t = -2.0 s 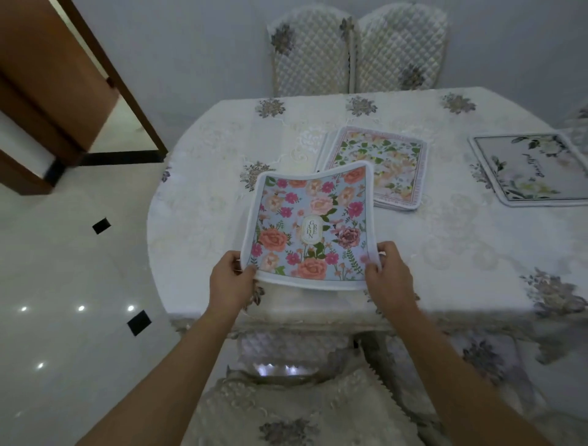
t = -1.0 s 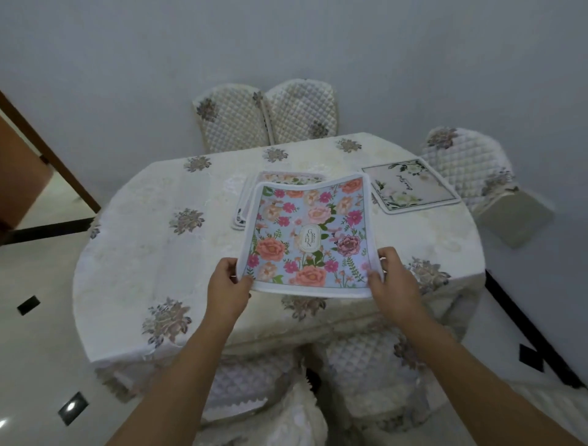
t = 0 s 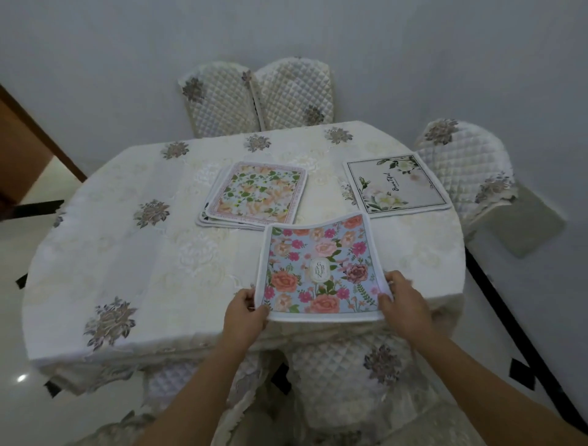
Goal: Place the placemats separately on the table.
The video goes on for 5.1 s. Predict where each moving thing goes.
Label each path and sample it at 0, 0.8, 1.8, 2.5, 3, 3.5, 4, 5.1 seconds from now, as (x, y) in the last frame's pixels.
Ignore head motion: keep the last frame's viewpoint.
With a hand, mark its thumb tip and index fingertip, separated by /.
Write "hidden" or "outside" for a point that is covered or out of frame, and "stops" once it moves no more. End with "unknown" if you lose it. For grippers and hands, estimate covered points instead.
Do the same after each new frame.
blue placemat with roses: (320, 269) (313, 270) (345, 277) (367, 274) stops
pink-bordered lily placemat: (258, 192) (258, 192) (258, 192) (258, 192) (258, 192) (258, 192) (256, 191) (126, 213)
stack of white floral placemats: (251, 198) (251, 198) (251, 198) (251, 198) (251, 198) (251, 198) (254, 197) (126, 220)
left hand: (266, 305)/(260, 301) (266, 311)/(266, 307) (289, 298)/(290, 302) (203, 253)/(208, 248) (155, 217)/(162, 213) (198, 201)/(195, 204) (213, 209)/(199, 208) (53, 242)/(51, 239)
right hand: (377, 290)/(381, 282) (368, 290)/(371, 287) (397, 287)/(405, 277) (257, 260)/(280, 243) (221, 219)/(242, 206) (256, 206)/(272, 201) (259, 217)/(278, 203) (158, 217)/(167, 190)

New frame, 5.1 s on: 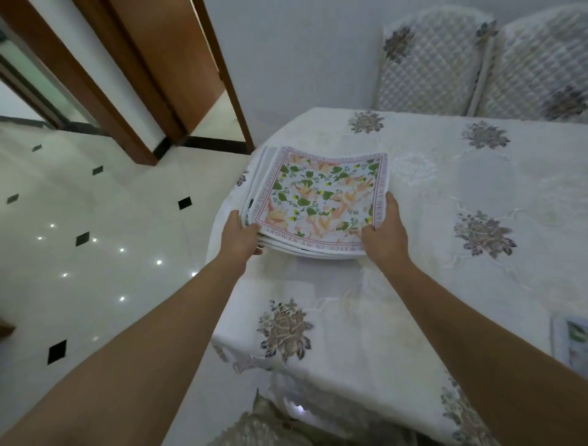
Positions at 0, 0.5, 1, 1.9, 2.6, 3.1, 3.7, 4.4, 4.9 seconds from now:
blue placemat with roses: (573, 342) (573, 342) (573, 342) (573, 342) outside (558, 354) (576, 368) outside outside
pink-bordered lily placemat: (320, 200) (268, 234) (273, 233) stops
stack of white floral placemats: (312, 207) (263, 240) stops
left hand: (254, 223)/(253, 219) (200, 265)/(197, 260) (244, 239)/(234, 224) outside (582, 414)/(563, 399) (526, 358)/(515, 351) (520, 360)/(510, 364) (538, 350)/(508, 315) (557, 328)/(563, 300)
right hand: (370, 227)/(390, 192) (296, 259)/(309, 226) (315, 248)/(333, 229) outside outside outside outside outside (573, 329)/(580, 298)

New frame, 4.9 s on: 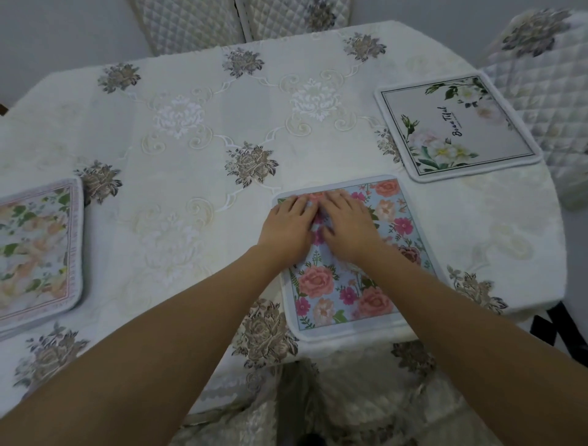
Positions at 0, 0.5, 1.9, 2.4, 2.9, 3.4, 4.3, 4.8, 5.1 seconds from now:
left hand: (312, 226)/(313, 199) (314, 213)/(309, 198) (306, 306)/(300, 271) (297, 355)/(307, 330) (315, 377)/(327, 337) (303, 373)/(311, 342) (184, 400)/(171, 311) unknown
right hand: (320, 221)/(321, 192) (330, 210)/(332, 186) (413, 288)/(420, 262) (411, 325)/(413, 300) (373, 355)/(367, 320) (427, 338)/(424, 305) (250, 389)/(281, 309) unknown

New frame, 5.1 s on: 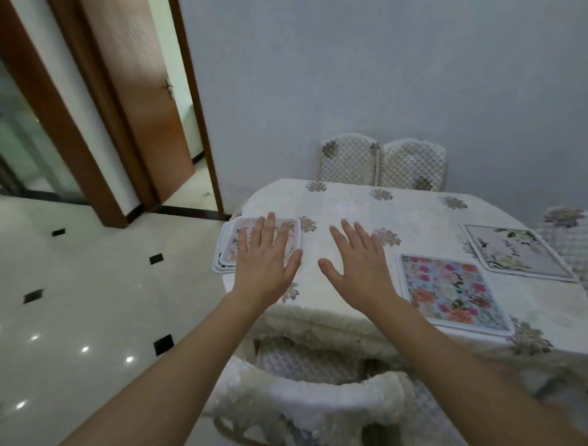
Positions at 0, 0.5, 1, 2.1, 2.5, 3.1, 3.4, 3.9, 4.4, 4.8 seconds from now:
left hand: (298, 248)/(283, 221) (191, 296)/(180, 259) outside (29, 197)/(24, 183) (117, 169)/(118, 158) (206, 175)/(218, 170) (224, 173)/(236, 171) (249, 186)/(265, 184) (250, 215)/(265, 213) (249, 223)/(263, 220)
right hand: (323, 256)/(333, 226) (222, 300)/(238, 258) (46, 309)/(76, 266) (57, 197)/(72, 179) (135, 175)/(151, 165) (222, 187)/(240, 184) (235, 188)/(252, 188) (252, 195)/(268, 197) (248, 226)/(261, 235) (242, 246)/(257, 253)

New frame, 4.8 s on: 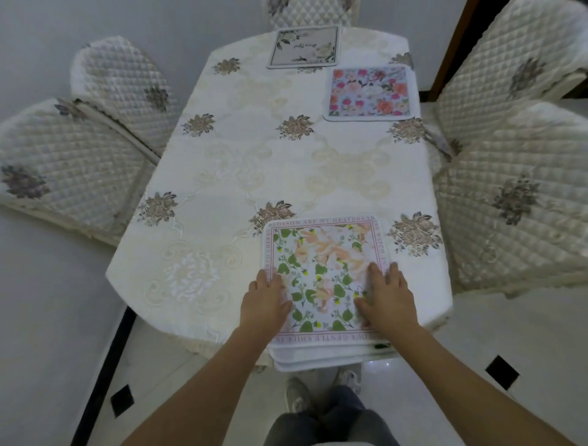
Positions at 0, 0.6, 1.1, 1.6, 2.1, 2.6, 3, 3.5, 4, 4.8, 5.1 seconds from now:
pink-bordered lily placemat: (324, 279) (326, 289) (261, 244) (188, 225) (176, 209) (183, 186) (191, 195) (196, 188) (195, 199) stops
left hand: (290, 299)/(277, 274) (269, 276)/(263, 276) (198, 233)/(193, 235) (118, 219)/(113, 211) (111, 208)/(109, 202) (137, 175)/(137, 168) (141, 189)/(145, 181) (147, 181)/(152, 173) (145, 191)/(150, 181) (151, 198)/(150, 192) (152, 198)/(149, 191)
right hand: (357, 297)/(375, 264) (381, 280)/(390, 245) (310, 235)/(315, 201) (231, 208)/(232, 172) (218, 193)/(219, 161) (210, 174)/(219, 157) (221, 198)/(229, 178) (228, 188)/(234, 170) (228, 201)/(235, 182) (228, 208)/(234, 187) (227, 208)/(234, 186)

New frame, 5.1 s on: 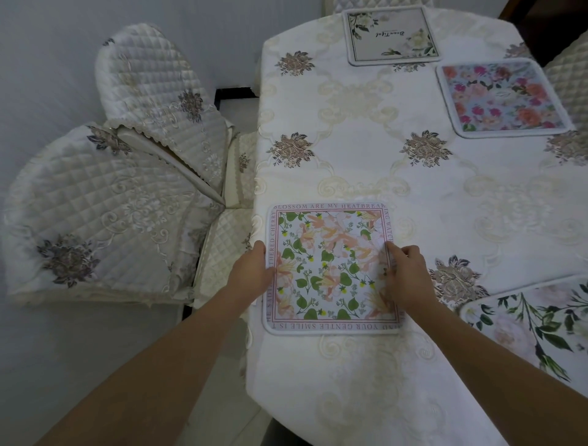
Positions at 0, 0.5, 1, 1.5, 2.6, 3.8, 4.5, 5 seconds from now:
left hand: (273, 266)/(265, 256) (275, 263)/(263, 255) (306, 235)/(309, 215) (298, 231)/(294, 215) (288, 330)/(282, 310) (286, 354)/(285, 333) (285, 306)/(279, 303) (299, 241)/(293, 225)
right hand: (393, 277)/(389, 243) (385, 266)/(384, 244) (324, 229)/(323, 208) (345, 231)/(346, 209) (386, 335)/(386, 305) (393, 358)/(386, 327) (384, 311)/(384, 294) (366, 245)/(369, 220)

